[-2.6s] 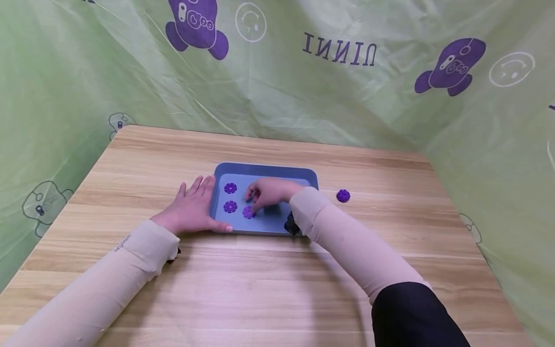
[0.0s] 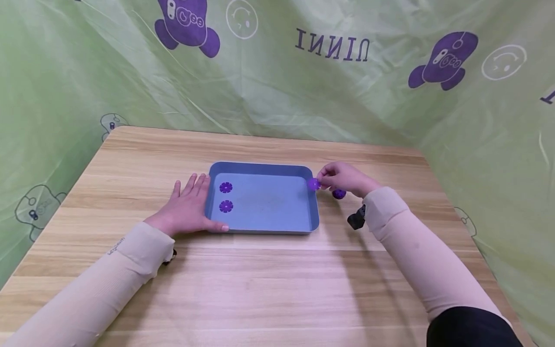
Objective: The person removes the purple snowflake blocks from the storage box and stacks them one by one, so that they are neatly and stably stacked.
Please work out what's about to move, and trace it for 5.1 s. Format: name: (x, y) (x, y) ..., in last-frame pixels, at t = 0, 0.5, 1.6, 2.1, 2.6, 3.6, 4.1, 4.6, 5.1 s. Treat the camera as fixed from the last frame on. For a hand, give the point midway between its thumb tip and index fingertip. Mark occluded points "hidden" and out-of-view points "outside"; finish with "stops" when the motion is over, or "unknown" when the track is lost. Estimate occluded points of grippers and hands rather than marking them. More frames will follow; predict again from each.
purple snowflake block: (313, 184) (318, 196) hidden (320, 194) (335, 185) (342, 189) stops
right hand: (319, 182) (330, 183) (319, 195) (324, 190) (340, 184) (348, 187) stops

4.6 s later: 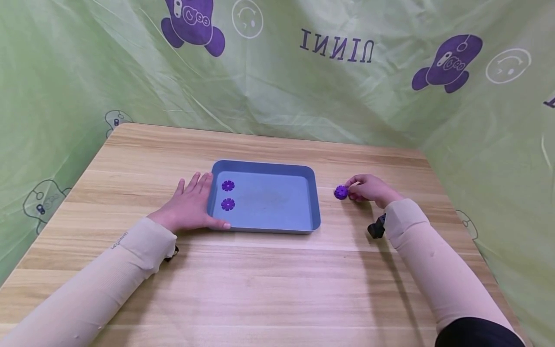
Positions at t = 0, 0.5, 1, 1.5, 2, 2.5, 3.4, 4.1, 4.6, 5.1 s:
purple snowflake block: (228, 185) (228, 185) (228, 185) (228, 185) (228, 185) (228, 185) (227, 186) (240, 181) (264, 175) (286, 173)
right hand: (348, 190) (348, 188) (334, 169) (295, 162) (262, 166) (232, 171) (226, 186) (241, 177) (267, 172) (290, 171)

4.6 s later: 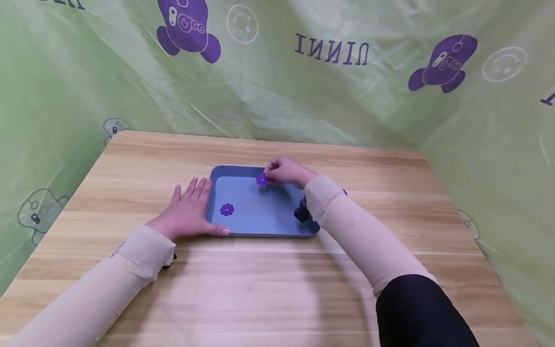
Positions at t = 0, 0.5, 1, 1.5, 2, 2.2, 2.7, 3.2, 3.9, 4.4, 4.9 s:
purple snowflake block: (262, 179) (284, 177) (301, 174) (319, 178) (335, 181) (339, 185) (344, 189) (343, 191) stops
right hand: (265, 176) (288, 174) (306, 173) (324, 175) (340, 179) (345, 181) (350, 187) (349, 189) stops

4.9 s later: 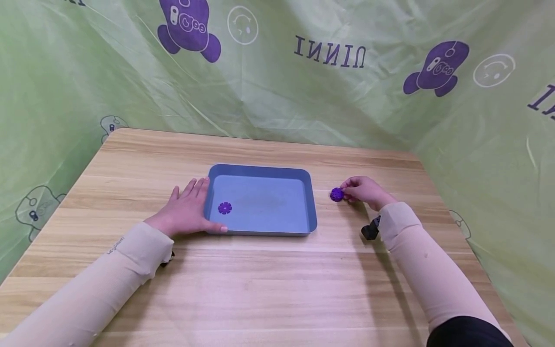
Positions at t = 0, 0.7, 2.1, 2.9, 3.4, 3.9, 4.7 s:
right hand: (343, 191) (336, 192) (329, 195) (292, 171) (249, 183) (226, 195) (225, 207)

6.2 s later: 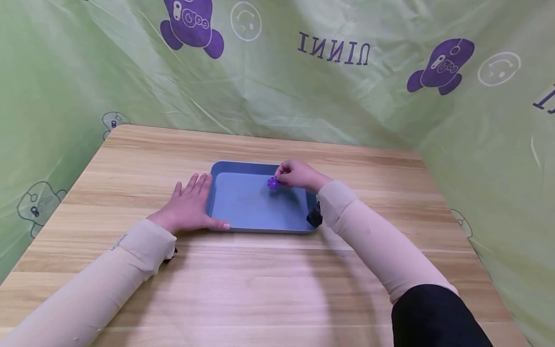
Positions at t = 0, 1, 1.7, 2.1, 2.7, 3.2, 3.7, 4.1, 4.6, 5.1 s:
purple snowflake block: (273, 183) (307, 177) (331, 179) (338, 183) (343, 188) (342, 188) stops
right hand: (276, 180) (311, 175) (336, 177) (344, 181) (349, 186) stops

